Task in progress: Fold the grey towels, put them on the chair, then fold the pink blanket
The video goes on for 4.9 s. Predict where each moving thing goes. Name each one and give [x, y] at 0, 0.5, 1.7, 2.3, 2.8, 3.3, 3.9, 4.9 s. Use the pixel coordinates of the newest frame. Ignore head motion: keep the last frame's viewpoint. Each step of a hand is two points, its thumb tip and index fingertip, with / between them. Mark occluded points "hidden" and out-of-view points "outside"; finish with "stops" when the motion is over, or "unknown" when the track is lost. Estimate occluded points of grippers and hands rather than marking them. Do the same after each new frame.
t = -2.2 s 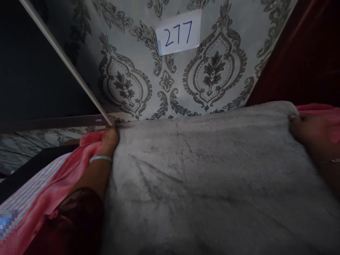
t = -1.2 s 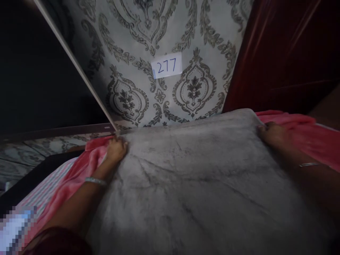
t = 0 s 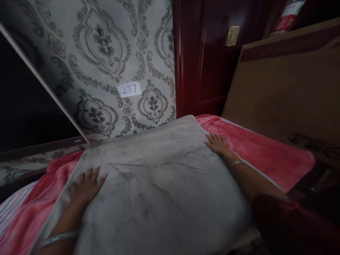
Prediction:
grey towel: [151, 172] [156, 176] [155, 186] [158, 186] [150, 179] [146, 171] [146, 167] [151, 171]
left hand: [111, 171]/[109, 163] [131, 189]/[131, 175] outside outside [146, 198]/[149, 177] [166, 182]/[165, 167] [166, 180]/[165, 166] [165, 183]/[165, 168]
right hand: [204, 141]/[205, 135] [180, 166]/[177, 156] [242, 198]/[231, 176] [196, 223]/[187, 201] [240, 168]/[240, 160] [255, 171]/[254, 168] [275, 190]/[284, 198] [220, 167]/[222, 156]

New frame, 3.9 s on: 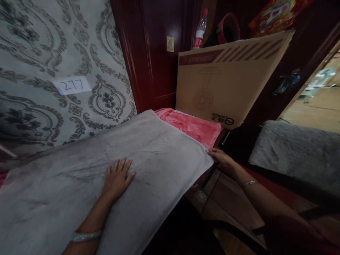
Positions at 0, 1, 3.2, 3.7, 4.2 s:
grey towel: [109, 166] [116, 169] [132, 172] [129, 172] [122, 178]
left hand: [132, 172]/[130, 160] [132, 174]/[131, 162] [0, 219]/outside [14, 226]/[17, 215] outside
right hand: [204, 151]/[209, 155] [175, 148]/[176, 140] [156, 132]/[158, 128] [171, 137]/[172, 134] [170, 133]/[173, 134]

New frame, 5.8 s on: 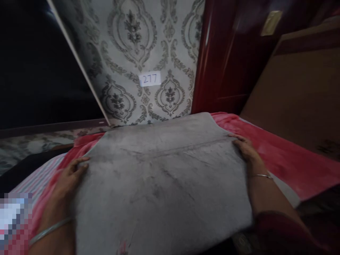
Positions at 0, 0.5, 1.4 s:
left hand: [90, 165]/[89, 160] [93, 162]/[96, 160] [116, 161]/[117, 161]
right hand: [234, 142]/[230, 136] [225, 143]/[219, 136] [211, 145]/[209, 145]

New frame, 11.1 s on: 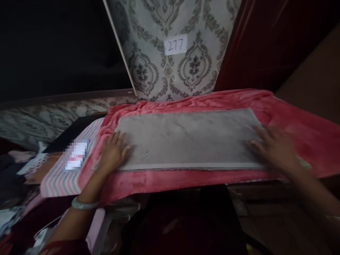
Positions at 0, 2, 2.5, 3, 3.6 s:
left hand: [126, 148]/[124, 137] [124, 116]/[123, 118] [119, 116]/[120, 119] [122, 114]/[120, 114] [146, 118]/[144, 113]

